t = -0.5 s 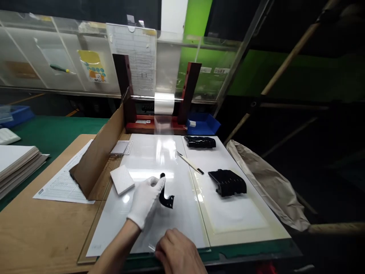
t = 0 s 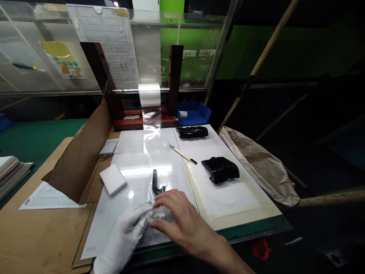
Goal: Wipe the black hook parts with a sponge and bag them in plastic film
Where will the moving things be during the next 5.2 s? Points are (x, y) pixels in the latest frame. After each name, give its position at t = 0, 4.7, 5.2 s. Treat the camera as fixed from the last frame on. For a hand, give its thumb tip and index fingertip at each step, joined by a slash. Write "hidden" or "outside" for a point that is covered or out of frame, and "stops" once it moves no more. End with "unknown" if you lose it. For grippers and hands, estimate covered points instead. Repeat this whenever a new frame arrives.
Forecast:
white sponge: (113, 180) (145, 245) (149, 220)
clear plastic film strip: (154, 171) (154, 156) (154, 156)
right hand: (153, 220)/(154, 210) (143, 250)/(135, 243) (142, 250)/(127, 242)

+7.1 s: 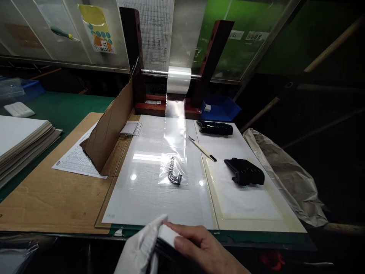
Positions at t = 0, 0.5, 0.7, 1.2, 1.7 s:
black hook part: (165, 253) (158, 240) (158, 238) (159, 239) (156, 238)
white sponge: (169, 235) (174, 208) (175, 210) (179, 210) (177, 212)
left hand: (155, 222)/(158, 213) (156, 217)/(161, 239) (157, 228)/(162, 228) (160, 232)/(165, 246) (154, 229)/(159, 269)
right hand: (180, 234)/(167, 221) (177, 226)/(167, 207) (182, 227)/(167, 211) (178, 228)/(167, 210) (175, 231)/(165, 212)

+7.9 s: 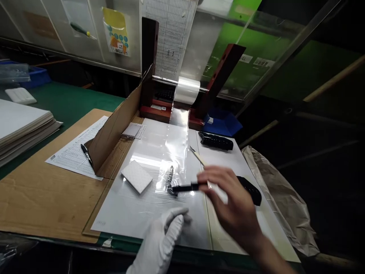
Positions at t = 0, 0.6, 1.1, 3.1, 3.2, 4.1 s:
black hook part: (169, 185) (169, 185) (169, 185) (170, 207) stops
black hook part: (187, 187) (177, 166) (179, 165) (178, 184) stops
slim utility knife: (198, 158) (198, 158) (198, 158) (210, 155) (209, 154) (211, 152)
clear plastic film strip: (175, 156) (175, 156) (182, 165) (181, 182) (178, 183) (178, 183)
left hand: (178, 211)/(186, 206) (158, 199)/(162, 189) (158, 186)/(158, 191) (179, 196)/(180, 166) unknown
right hand: (201, 185)/(197, 179) (168, 152)/(168, 153) (185, 198)/(182, 200) (201, 155)/(202, 153) (202, 154)/(202, 152) (204, 153)/(201, 153)

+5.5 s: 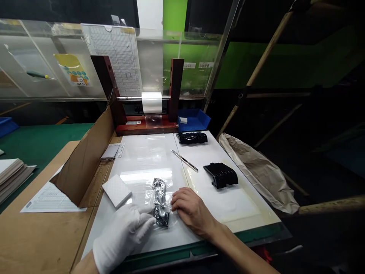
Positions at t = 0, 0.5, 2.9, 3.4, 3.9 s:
black hook part: (158, 212) (167, 216) hidden hidden hidden
left hand: (154, 214)/(154, 224) (170, 201)/(167, 179) unknown
right hand: (178, 204)/(171, 211) (171, 187)/(160, 173) unknown

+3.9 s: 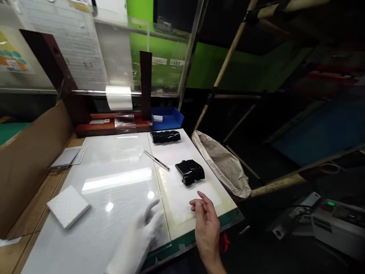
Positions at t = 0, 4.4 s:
white sponge: (68, 206) (93, 271)
right hand: (198, 203)/(197, 195) outside

